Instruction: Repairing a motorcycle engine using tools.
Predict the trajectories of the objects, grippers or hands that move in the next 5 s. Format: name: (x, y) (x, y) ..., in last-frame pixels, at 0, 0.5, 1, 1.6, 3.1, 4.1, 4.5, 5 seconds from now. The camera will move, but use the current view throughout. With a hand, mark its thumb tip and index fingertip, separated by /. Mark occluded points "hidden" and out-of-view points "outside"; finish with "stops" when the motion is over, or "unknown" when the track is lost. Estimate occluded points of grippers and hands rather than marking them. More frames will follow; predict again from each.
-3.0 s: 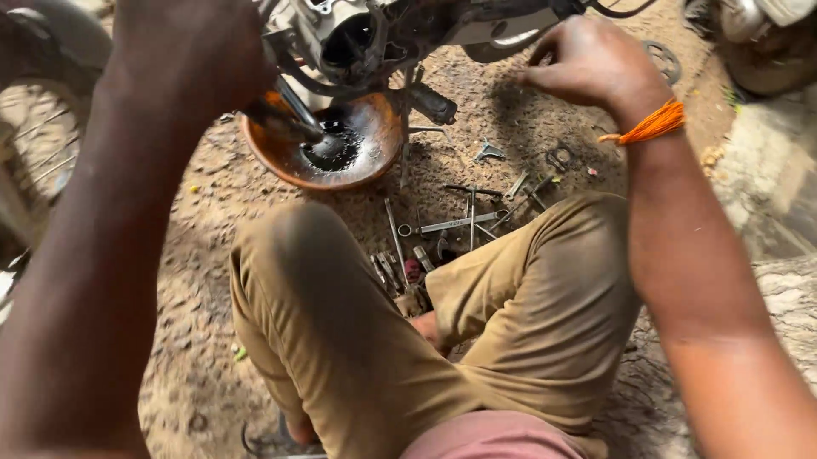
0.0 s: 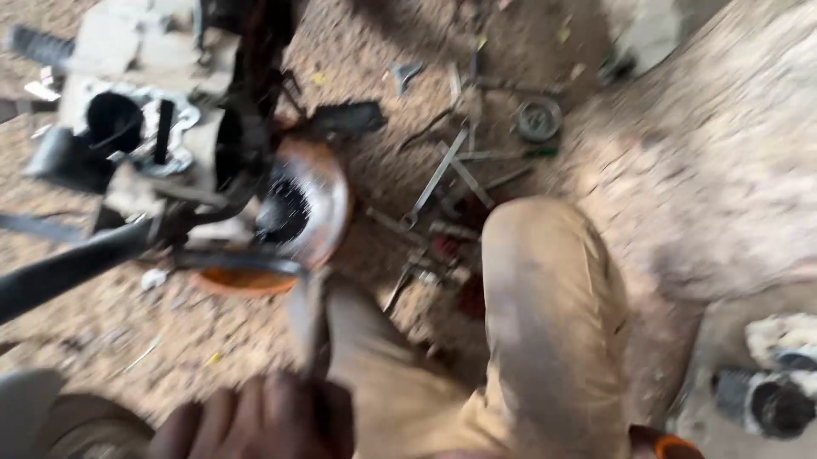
claw hammer with steel handle: (495, 181) (495, 181) (495, 181) (490, 174) (561, 42) (471, 88) (472, 86) (489, 78)
long steel drift rod: (393, 227) (393, 227) (393, 227) (393, 227) outside outside outside outside

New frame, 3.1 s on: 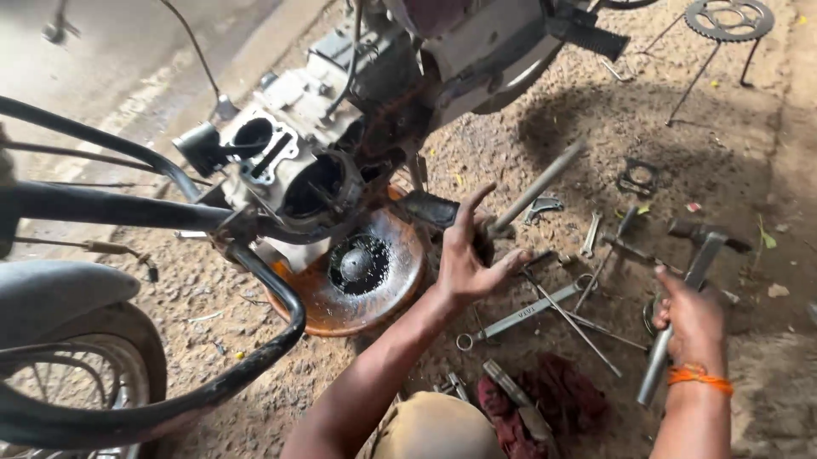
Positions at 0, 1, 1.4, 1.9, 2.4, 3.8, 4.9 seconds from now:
claw hammer with steel handle: (689, 287) (544, 280) (543, 280) (562, 283) (499, 280) (562, 296) (568, 307)
long steel drift rod: (526, 199) (474, 184) (470, 179) (465, 177) (453, 175) (457, 179) (475, 193)
left hand: (525, 249)/(492, 189) (527, 189)/(484, 193) (497, 184)/(477, 182) (498, 178)/(472, 176) (484, 174)/(467, 172) (487, 179)/(467, 177) (493, 205)/(482, 204)
right hand: (660, 265)/(673, 283) (572, 265)/(538, 280) (561, 270)/(530, 270) (579, 287)/(542, 291) (510, 281)/(498, 285) (577, 299)/(549, 305) (557, 309)/(528, 317)

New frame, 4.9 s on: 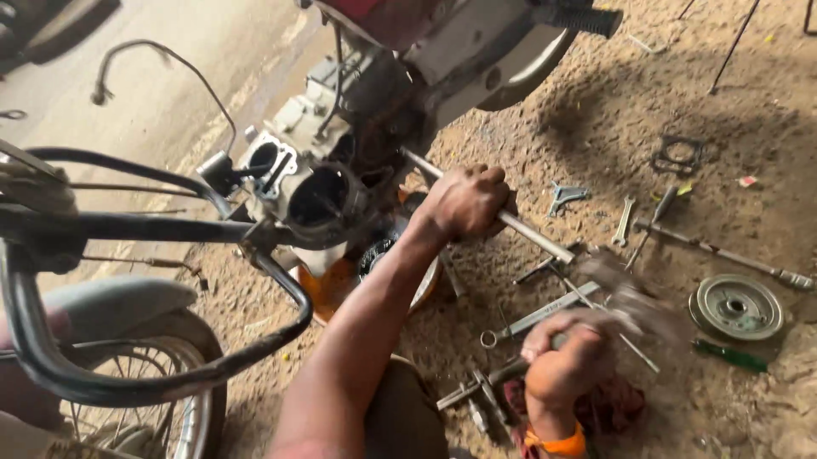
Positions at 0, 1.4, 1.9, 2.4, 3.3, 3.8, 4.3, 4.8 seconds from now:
claw hammer with steel handle: (590, 319) (572, 305) (567, 304) (584, 309) (565, 317) (761, 453) (581, 317) (590, 314)
long steel drift rod: (486, 205) (470, 203) (459, 200) (478, 194) (471, 208) (460, 207) (486, 206) (479, 205)
left hand: (503, 216)/(493, 216) (490, 201)/(472, 202) (475, 194)/(458, 200) (482, 196)/(475, 193) (492, 202)/(473, 202) (474, 200)/(461, 205) (498, 209)/(491, 202) (505, 201)/(486, 202)
right hand: (563, 323)/(539, 332) (576, 308)/(546, 324) (572, 313)/(539, 324) (547, 309)/(522, 335) (562, 316)/(539, 329) (589, 345)/(564, 351) (583, 312)/(549, 330) (595, 310)/(568, 325)

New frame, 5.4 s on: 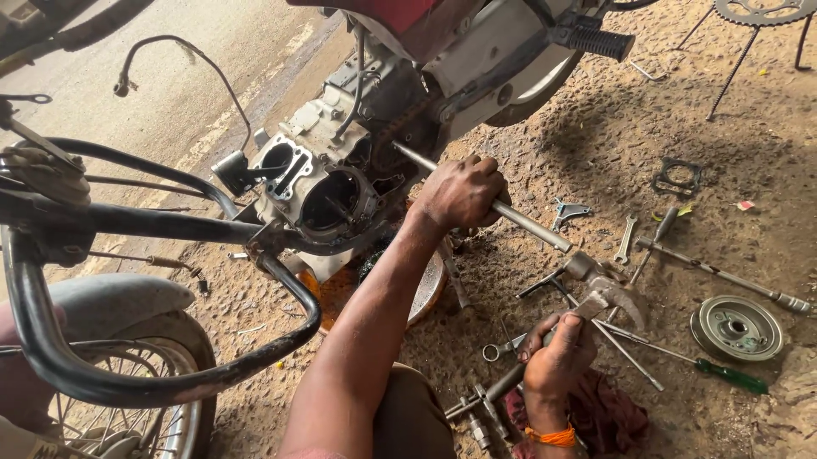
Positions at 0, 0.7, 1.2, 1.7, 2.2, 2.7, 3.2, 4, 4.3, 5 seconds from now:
claw hammer with steel handle: (581, 312) (786, 338) (593, 345) (607, 369) (601, 432) (656, 337) (610, 330) (615, 373) (584, 368) (542, 398)
long steel drift rod: (481, 196) (454, 192) (502, 213) (480, 215) (478, 213) (466, 211) (493, 214) (561, 310) (567, 327) (530, 286)
left hand: (507, 200)/(488, 194) (479, 188)/(472, 185) (520, 204)/(510, 203) (504, 206)/(481, 203) (498, 209)/(478, 203) (479, 208)/(464, 205) (512, 192)/(499, 185) (577, 326)/(580, 322) (556, 333)/(560, 330) (548, 305)/(531, 299)
right hand: (576, 314)/(550, 328) (581, 309)/(543, 323) (595, 308)/(574, 324) (602, 314)/(579, 329) (581, 320)/(552, 336) (581, 332)/(545, 345) (546, 316)/(535, 346) (608, 371)/(624, 370) (598, 328)/(608, 324) (534, 343)/(542, 344)

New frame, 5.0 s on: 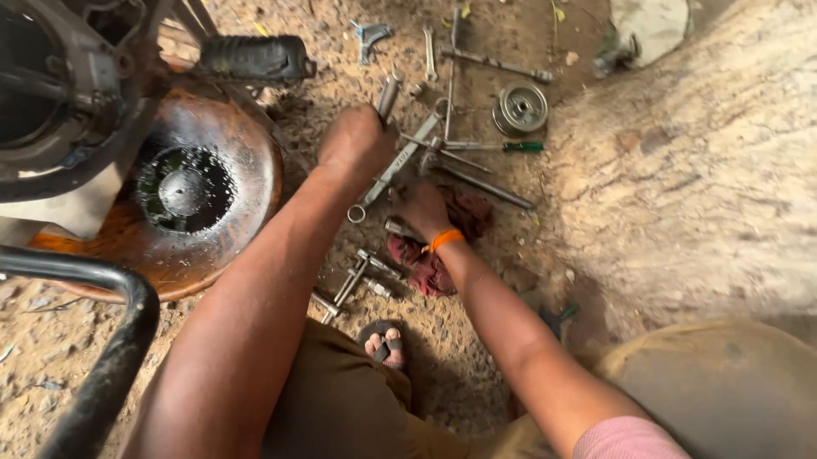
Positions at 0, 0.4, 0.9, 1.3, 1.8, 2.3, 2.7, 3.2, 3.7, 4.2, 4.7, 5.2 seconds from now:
long steel drift rod: (370, 128) (393, 136) (388, 119) (384, 108) (427, 116) (345, 53) stops
left hand: (396, 140)/(377, 143) (414, 124)/(404, 132) (434, 129)/(419, 136) (432, 121)/(415, 137) (429, 143)/(418, 154) (420, 87)/(421, 121) outside outside outside outside outside outside
right hand: (392, 191)/(399, 189) (437, 149)/(444, 145) (450, 114)/(445, 112) (437, 124)/(442, 120) outside outside outside outside outside outside outside outside

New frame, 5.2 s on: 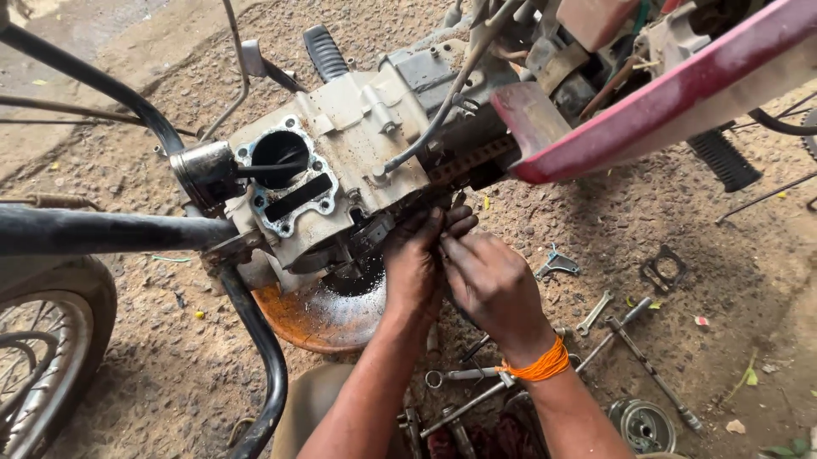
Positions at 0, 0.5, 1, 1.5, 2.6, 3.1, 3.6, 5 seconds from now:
thin metal pin: (443, 242) (451, 240) (451, 243) (453, 244) (443, 218) (453, 223) (477, 214) (455, 215)
left hand: (435, 212)/(449, 206) (436, 213)/(449, 205) (439, 210)/(447, 195) (441, 213)/(452, 200) (407, 367)/(387, 321) (103, 311)/(104, 303) (158, 241)/(171, 238) (281, 75)/(282, 88)
right hand: (451, 257)/(447, 233) (453, 258)/(458, 243) (450, 262)/(447, 258) (452, 262)/(447, 260) (456, 250)/(456, 246) (462, 258)/(469, 238) (491, 260)/(490, 235) (469, 234)/(469, 227)

